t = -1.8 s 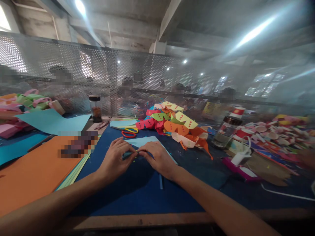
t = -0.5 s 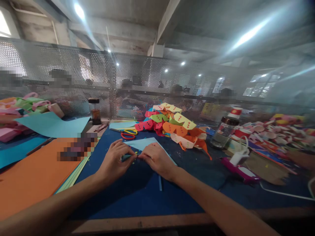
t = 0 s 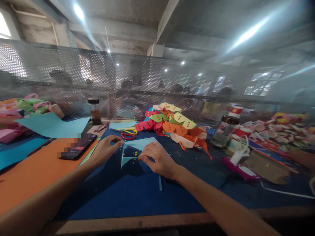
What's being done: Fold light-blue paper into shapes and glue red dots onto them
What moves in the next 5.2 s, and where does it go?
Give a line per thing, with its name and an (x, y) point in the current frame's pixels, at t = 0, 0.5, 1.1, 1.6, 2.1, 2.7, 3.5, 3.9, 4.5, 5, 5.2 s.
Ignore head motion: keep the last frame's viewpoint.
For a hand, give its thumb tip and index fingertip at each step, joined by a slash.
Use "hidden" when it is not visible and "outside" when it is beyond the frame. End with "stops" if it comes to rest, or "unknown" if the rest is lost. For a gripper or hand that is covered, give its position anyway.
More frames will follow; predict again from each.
folded light-blue paper shape with red dots: (128, 155) (126, 166) (126, 168) (128, 168) (129, 170) (122, 173) (112, 183) (113, 184) (114, 185) stops
left hand: (123, 139)/(123, 142) (130, 145)/(134, 143) (132, 149)/(136, 149) (131, 149)/(135, 147) (131, 149)/(134, 147) (134, 149)/(135, 148) (135, 151)/(135, 153) stops
right hand: (139, 156)/(140, 162) (144, 150)/(141, 150) (144, 151)/(141, 150) (142, 153)/(139, 149) (142, 151)/(139, 144) (140, 148)/(140, 149) (140, 151)/(141, 151) (140, 147)/(139, 150) (138, 151)/(139, 152) stops

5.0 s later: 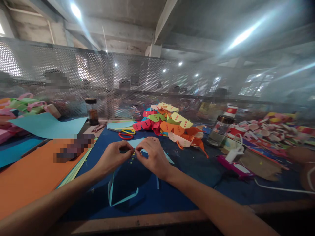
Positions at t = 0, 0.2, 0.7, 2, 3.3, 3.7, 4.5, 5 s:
folded light-blue paper shape with red dots: (111, 186) (112, 186) (112, 186) (110, 186) (109, 187) (108, 188) (105, 188) (105, 188)

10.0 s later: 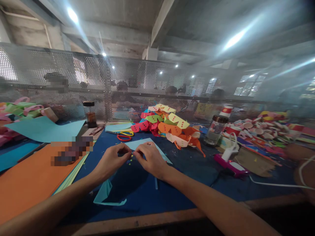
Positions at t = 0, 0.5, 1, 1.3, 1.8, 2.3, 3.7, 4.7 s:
folded light-blue paper shape with red dots: (104, 190) (104, 189) (106, 183) (108, 179) (110, 175) (126, 149) (128, 150) (137, 131)
left hand: (130, 154)/(131, 155) (131, 154)/(132, 155) (127, 147)/(126, 149) (125, 145)/(124, 145) (124, 143)/(122, 145) (116, 135)/(120, 137) (119, 137)/(121, 138) (117, 134)/(119, 130)
right hand: (133, 153)/(135, 156) (133, 152)/(134, 155) (132, 157)/(132, 156) (121, 193)/(122, 178) (124, 179)/(125, 178) (143, 144)/(141, 144) (139, 147)/(137, 145) (153, 130)/(152, 132)

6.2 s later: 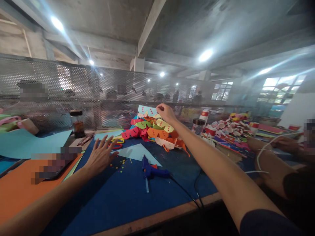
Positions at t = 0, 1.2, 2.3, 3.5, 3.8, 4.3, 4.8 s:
left hand: (117, 152)/(118, 140) (115, 150)/(114, 142) (114, 150)/(114, 142) (114, 150)/(114, 144) (114, 150)/(114, 144) (113, 151)/(112, 149) (115, 153)/(118, 150)
right hand: (155, 108)/(156, 108) (157, 108)/(158, 106) (155, 112)/(157, 110) (147, 137)/(144, 137) (151, 139)/(148, 140) (150, 141)/(147, 142) (149, 142)/(146, 143)

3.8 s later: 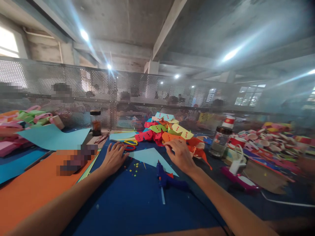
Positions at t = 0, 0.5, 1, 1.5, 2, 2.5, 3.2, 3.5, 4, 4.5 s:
triangular light-blue paper sheet: (151, 157) (151, 157) (151, 157) (151, 157) (151, 157) (150, 157) (134, 162) (122, 175) (106, 182) (112, 161)
blue hot glue gun: (167, 180) (167, 180) (167, 180) (167, 180) (169, 180) (176, 170) (182, 164) (177, 168) (180, 176) (183, 178)
left hand: (127, 153)/(127, 147) (127, 154)/(126, 151) (128, 156)/(131, 153) (127, 156)/(130, 156) (128, 156)/(129, 158) (128, 155)/(128, 158) (115, 142)/(114, 144) (106, 147)/(104, 149) (90, 152)/(88, 152) (99, 131)/(99, 131)
right hand: (167, 145)/(164, 146) (166, 148)/(163, 148) (165, 149)/(162, 150) (169, 166)/(167, 167) (174, 185)/(170, 177) (182, 176)/(180, 167) (188, 172)/(186, 164) (183, 174)/(181, 167) (184, 178)/(181, 173) (142, 195)/(136, 174)

